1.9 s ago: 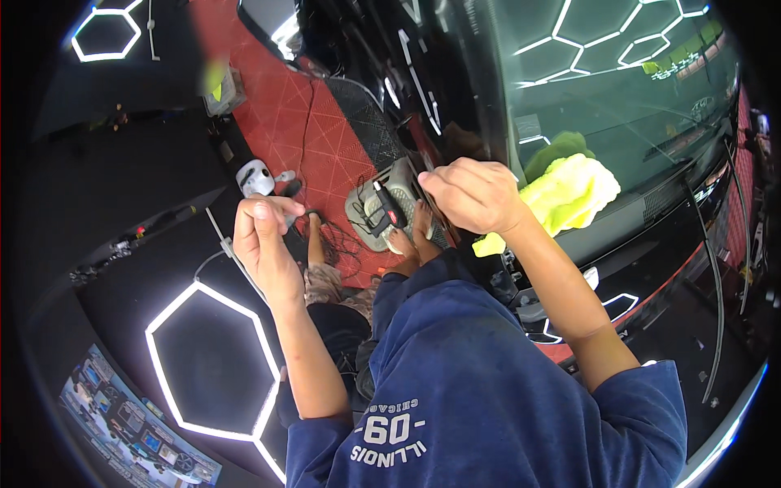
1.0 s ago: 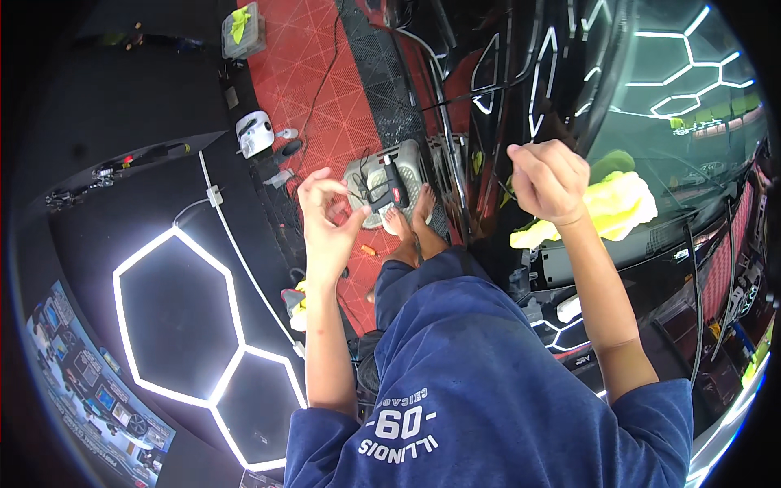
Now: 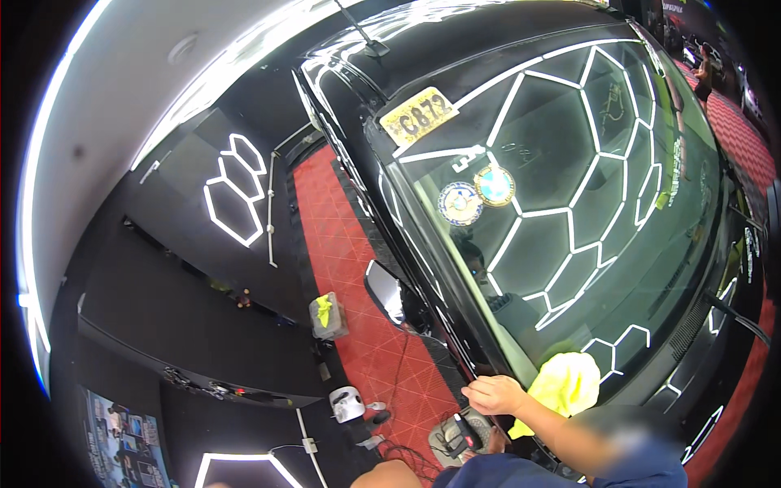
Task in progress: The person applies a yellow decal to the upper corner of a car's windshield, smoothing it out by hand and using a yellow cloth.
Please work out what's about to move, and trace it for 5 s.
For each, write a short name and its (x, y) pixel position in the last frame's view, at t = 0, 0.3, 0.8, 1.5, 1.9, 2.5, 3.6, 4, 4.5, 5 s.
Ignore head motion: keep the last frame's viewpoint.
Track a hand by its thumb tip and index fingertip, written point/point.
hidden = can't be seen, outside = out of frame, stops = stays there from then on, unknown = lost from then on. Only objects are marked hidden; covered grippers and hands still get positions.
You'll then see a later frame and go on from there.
right hand: (470, 400)/(465, 391) (467, 399)/(464, 393) (466, 400)/(459, 392) (417, 402)/(416, 399) (415, 394)/(414, 390) stops

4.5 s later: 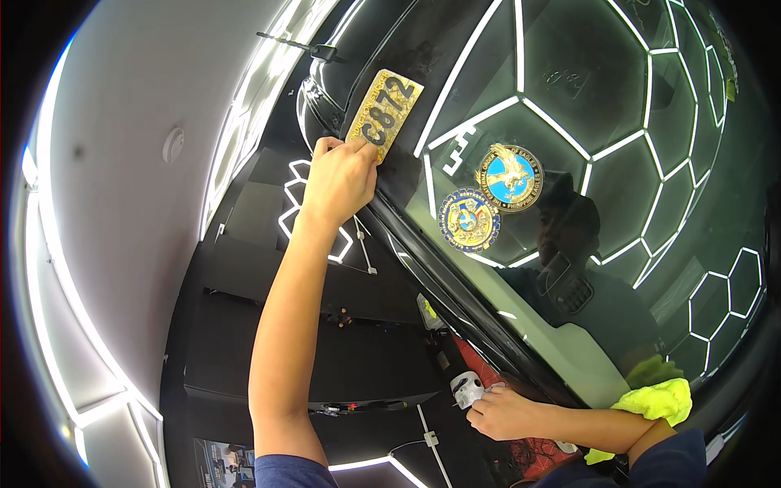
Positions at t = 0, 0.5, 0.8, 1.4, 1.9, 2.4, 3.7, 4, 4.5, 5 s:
left hand: (372, 165)/(371, 161) (370, 162)/(369, 162) (370, 167)/(368, 166) (371, 162)/(368, 162) (369, 163)/(368, 164) (376, 164)/(374, 164) (373, 159)/(372, 159) (369, 161)/(369, 159) (365, 151)/(361, 151) (370, 152)/(341, 134)

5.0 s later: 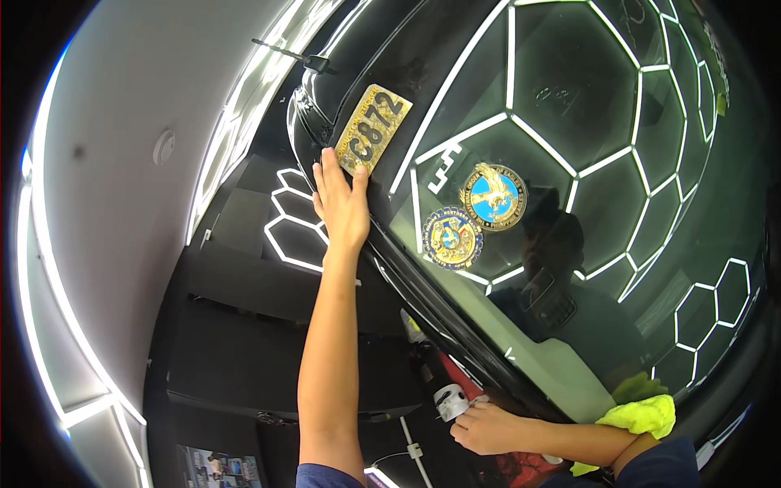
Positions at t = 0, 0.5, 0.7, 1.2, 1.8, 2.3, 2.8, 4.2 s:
yellow C872 decal: (372, 129) (382, 130) (383, 127) (401, 122) (397, 124) stops
right hand: (465, 436)/(466, 432) (451, 270)/(443, 260) (382, 87)/(371, 83) (395, 80)/(384, 78) (386, 88)/(383, 82) (384, 86)/(386, 80) (385, 84)/(385, 82) (392, 81)/(382, 78)

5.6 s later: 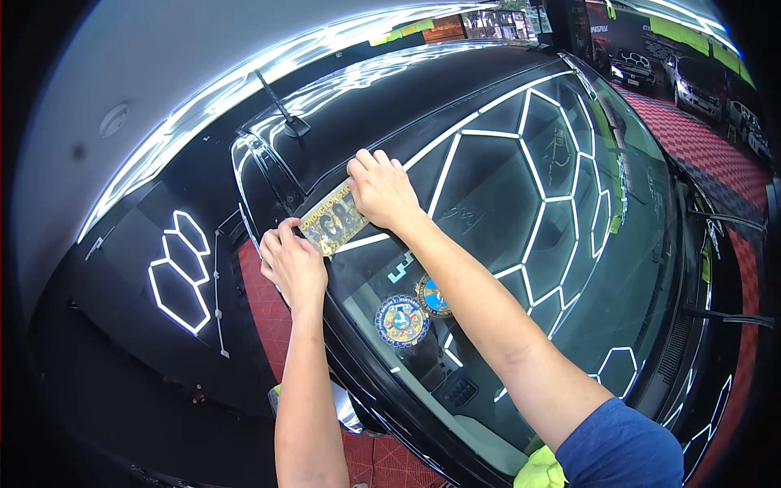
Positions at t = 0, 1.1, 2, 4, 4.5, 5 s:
yellow C872 decal: (334, 218) (336, 218) (332, 219) hidden (340, 214) (347, 207)

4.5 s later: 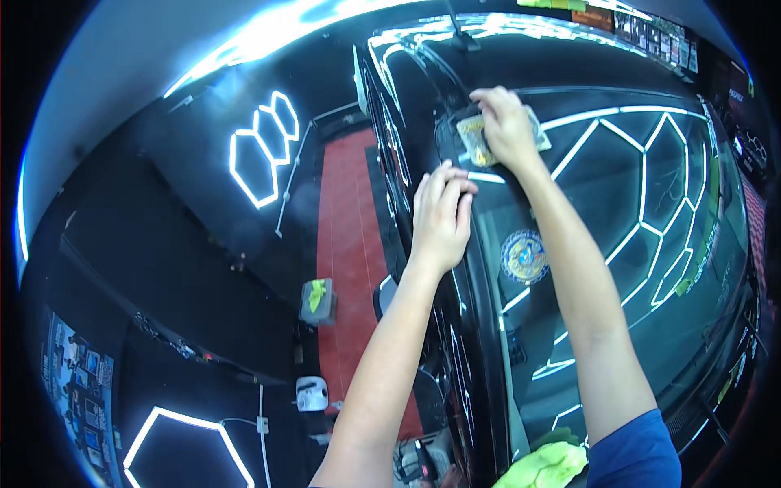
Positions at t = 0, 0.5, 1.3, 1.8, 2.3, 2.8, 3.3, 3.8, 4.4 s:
left hand: (466, 198)/(469, 191) (458, 201)/(461, 192) (452, 197)/(456, 187) (444, 198)/(449, 187) (445, 198)/(452, 186) (443, 199)/(449, 186) (447, 198)/(453, 187) (457, 198)/(459, 177) (448, 143)/(439, 131)
right hand: (480, 110)/(469, 102) (462, 130)/(452, 128) (482, 164)/(490, 121) (496, 203)/(495, 167) (490, 175)/(507, 136) (461, 198)/(467, 155) (494, 170)/(504, 132) (470, 352)/(469, 338) (351, 328)/(346, 311)

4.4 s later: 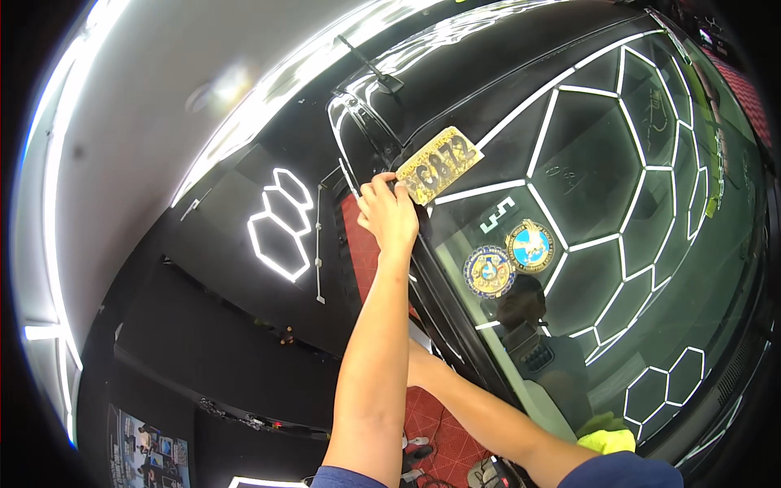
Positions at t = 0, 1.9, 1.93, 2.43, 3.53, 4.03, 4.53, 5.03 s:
left hand: (411, 185)/(402, 176) (398, 186)/(399, 175) (395, 186)/(397, 175) (402, 180)/(397, 163) stops
right hand: (388, 364)/(381, 351) (395, 378)/(386, 362) (394, 379)/(384, 364) (401, 375)/(392, 361) (403, 378)/(400, 363) stops

